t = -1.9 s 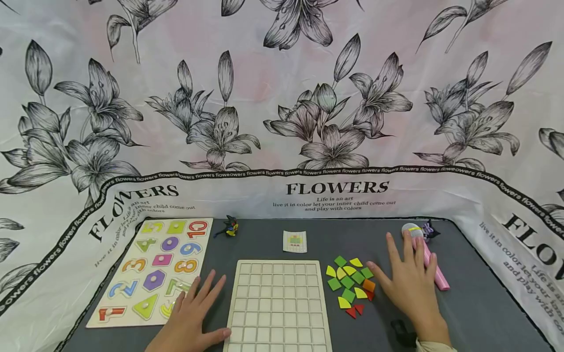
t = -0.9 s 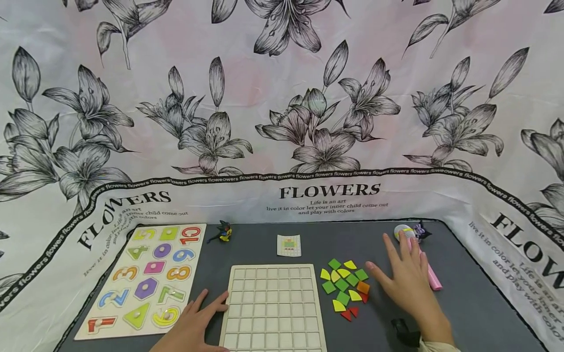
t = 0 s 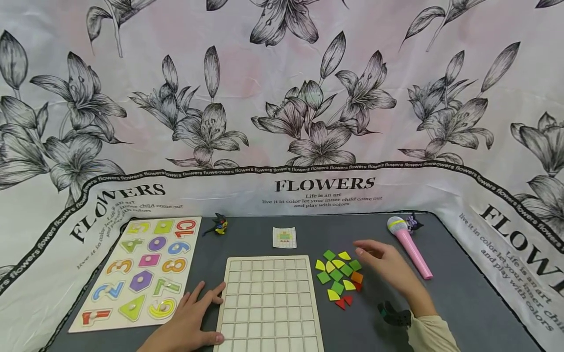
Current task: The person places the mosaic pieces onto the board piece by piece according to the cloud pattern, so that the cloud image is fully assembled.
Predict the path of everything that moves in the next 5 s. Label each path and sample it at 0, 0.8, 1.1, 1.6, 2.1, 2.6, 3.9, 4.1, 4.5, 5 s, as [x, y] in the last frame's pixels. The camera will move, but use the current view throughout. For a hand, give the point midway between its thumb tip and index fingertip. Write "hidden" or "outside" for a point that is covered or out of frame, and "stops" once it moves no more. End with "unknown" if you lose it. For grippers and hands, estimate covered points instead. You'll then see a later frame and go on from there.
orange square mosaic piece: [357, 278] [357, 278] [360, 277] [326, 269] [290, 270] [271, 274] stops
right hand: [358, 246] [358, 276] [362, 273] [331, 265] [296, 266] [278, 268] [274, 272] [274, 270] [286, 258] [312, 249]

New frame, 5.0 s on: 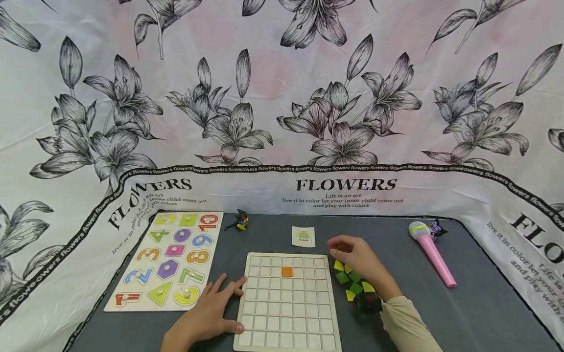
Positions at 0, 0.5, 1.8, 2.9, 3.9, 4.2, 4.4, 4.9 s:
yellow curved mosaic piece: [363, 258] [363, 258] [360, 253] [311, 262] [298, 270] stops
right hand: [332, 248] [360, 249] [364, 250] [316, 261] [304, 267] stops

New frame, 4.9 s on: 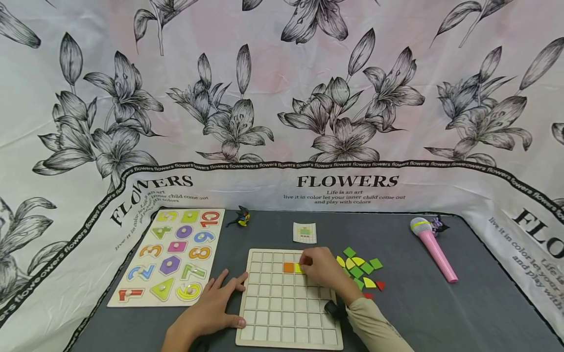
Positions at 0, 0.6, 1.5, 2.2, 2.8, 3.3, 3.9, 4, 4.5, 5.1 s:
yellow curved mosaic piece: [358, 260] [358, 260] [358, 260] [351, 257] [335, 263] [320, 271] [310, 279] stops
right hand: [305, 266] [322, 258] [359, 261] [354, 257] [337, 261] [325, 268] [315, 275] stops

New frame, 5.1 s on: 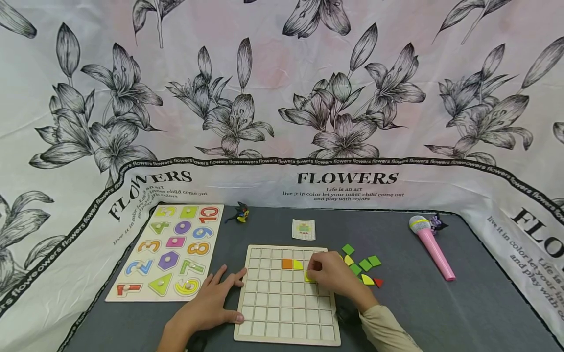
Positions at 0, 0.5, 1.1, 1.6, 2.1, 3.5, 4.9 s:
yellow curved mosaic piece: [351, 288] [351, 288] [351, 288] [350, 288] [351, 287] [315, 285] [309, 286]
right hand: [313, 272] [331, 258] [348, 264] [349, 284] [349, 285] [321, 280] [315, 282]

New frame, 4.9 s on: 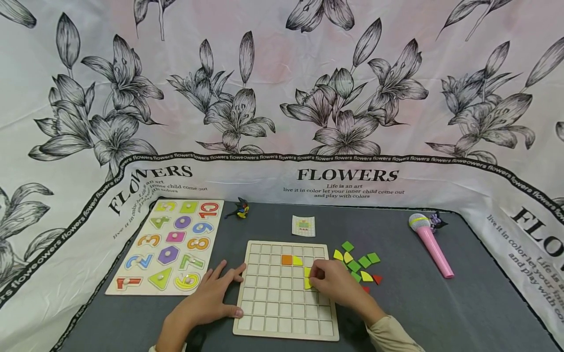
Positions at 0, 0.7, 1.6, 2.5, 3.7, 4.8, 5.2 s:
yellow curved mosaic piece: [347, 257] [347, 257] [347, 257] [348, 258] [300, 254] [275, 258] [275, 260]
right hand: [314, 278] [328, 264] [346, 254] [348, 255] [306, 250] [281, 255] [280, 256]

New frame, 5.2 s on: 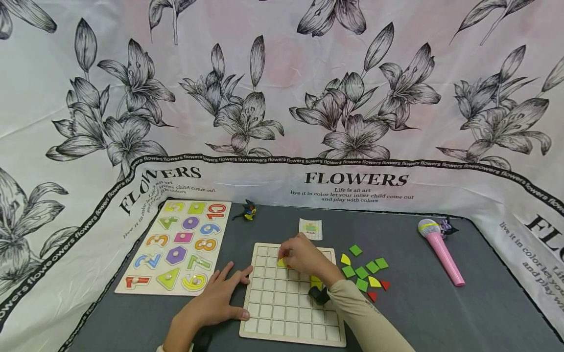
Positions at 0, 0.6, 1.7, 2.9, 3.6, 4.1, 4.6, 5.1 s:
yellow curved mosaic piece: [345, 259] [345, 259] [345, 259] [336, 256] [297, 258] [277, 261] [270, 270] [266, 274]
right hand: [287, 259] [287, 259] [342, 249] [333, 253] [300, 258] [280, 262] [274, 265] [271, 269]

